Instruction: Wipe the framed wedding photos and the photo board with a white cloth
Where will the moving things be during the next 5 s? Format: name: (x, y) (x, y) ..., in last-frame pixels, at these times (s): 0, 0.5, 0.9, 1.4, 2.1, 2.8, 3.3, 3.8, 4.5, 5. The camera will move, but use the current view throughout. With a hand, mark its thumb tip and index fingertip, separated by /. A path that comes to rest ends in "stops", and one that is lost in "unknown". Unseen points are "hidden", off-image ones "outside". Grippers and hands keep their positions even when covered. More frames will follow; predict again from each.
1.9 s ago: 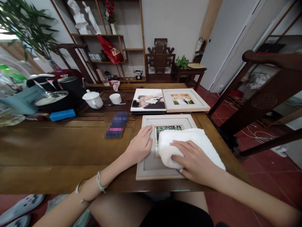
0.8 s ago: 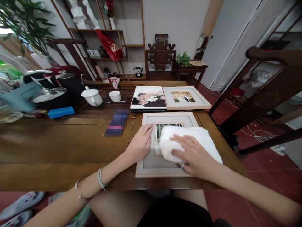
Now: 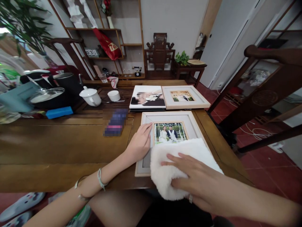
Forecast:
white cloth: (183, 165) (184, 116) (183, 163) (176, 149) (210, 160) (193, 153) (188, 117) (181, 153) (161, 112) (189, 117)
right hand: (188, 184)/(169, 183) (181, 127)/(173, 123) (181, 186)/(164, 181) (159, 169)/(151, 160) (196, 174)/(184, 170) (190, 174)/(175, 169) (185, 131)/(174, 126) (178, 174)/(162, 170) (158, 121)/(149, 119) (184, 126)/(175, 126)

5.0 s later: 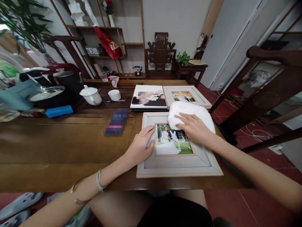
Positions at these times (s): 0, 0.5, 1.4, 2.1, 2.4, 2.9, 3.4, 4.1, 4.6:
white cloth: (191, 117) (188, 118) (180, 147) (185, 118) (184, 152) (186, 116) (191, 140) (187, 113) (194, 155)
left hand: (154, 140)/(158, 128) (154, 136)/(156, 126) stops
right hand: (186, 126)/(176, 126) (185, 130)/(175, 129) (168, 166)/(160, 163) (177, 129)/(169, 126) (176, 174)/(167, 170) (185, 125)/(173, 124) (194, 154)/(181, 155) (191, 123)/(179, 123) (198, 173)/(181, 171)

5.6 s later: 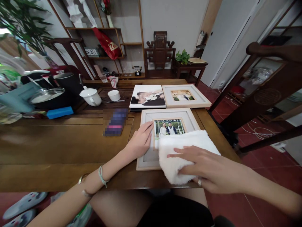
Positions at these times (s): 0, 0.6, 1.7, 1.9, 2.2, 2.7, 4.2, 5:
white cloth: (187, 154) (183, 111) (177, 116) (178, 138) (172, 155) (209, 140) (184, 151) (186, 129)
right hand: (199, 172)/(176, 174) (183, 123)/(170, 120) (173, 127)/(161, 124) (165, 149)/(159, 146) (159, 177)/(155, 174) (206, 151)/(195, 154) (190, 168)/(173, 170) (184, 143)/(171, 141)

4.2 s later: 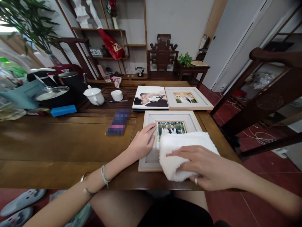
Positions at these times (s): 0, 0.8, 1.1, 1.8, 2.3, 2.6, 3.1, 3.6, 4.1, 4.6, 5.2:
white cloth: (187, 153) (189, 131) (183, 157) (189, 129) (186, 127) (185, 115) (185, 151) (179, 137) (185, 142) (182, 120) (186, 136)
right hand: (193, 170)/(175, 171) (187, 145)/(174, 142) (186, 177)/(171, 175) (188, 143)/(173, 140) (185, 140)/(172, 135) (184, 127)/(170, 122) (186, 171)/(168, 166) (168, 154)/(159, 150) (182, 158)/(167, 153) (179, 133)/(167, 129) (187, 152)/(171, 149)

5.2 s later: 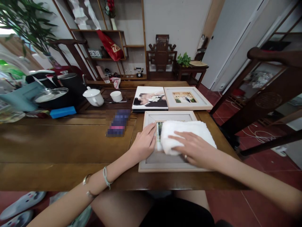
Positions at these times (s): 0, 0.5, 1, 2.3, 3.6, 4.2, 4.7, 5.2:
white cloth: (186, 136) (187, 121) (185, 137) (195, 112) (193, 128) (191, 127) (187, 134) (187, 136)
right hand: (187, 152)/(171, 149) (184, 134)/(170, 130) (186, 153)/(171, 151) (196, 123)/(185, 121) (198, 142)/(187, 141) (186, 137)/(177, 131) (184, 147)/(173, 147) (186, 150)/(174, 149)

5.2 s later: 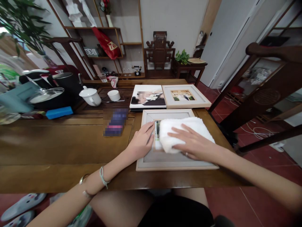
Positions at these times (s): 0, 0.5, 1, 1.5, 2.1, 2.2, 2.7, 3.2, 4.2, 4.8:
white cloth: (185, 134) (181, 123) (184, 149) (186, 130) (178, 156) (193, 158) (203, 126) (185, 150) (179, 134) (162, 109)
right hand: (184, 148)/(172, 148) (180, 135)/(169, 134) (187, 167)/(167, 166) (175, 141)/(167, 138) (156, 176)/(155, 170) (170, 174)/(167, 169) (205, 138)/(192, 136) (183, 172)/(169, 168) (188, 144)/(178, 144) (160, 116)/(154, 116)

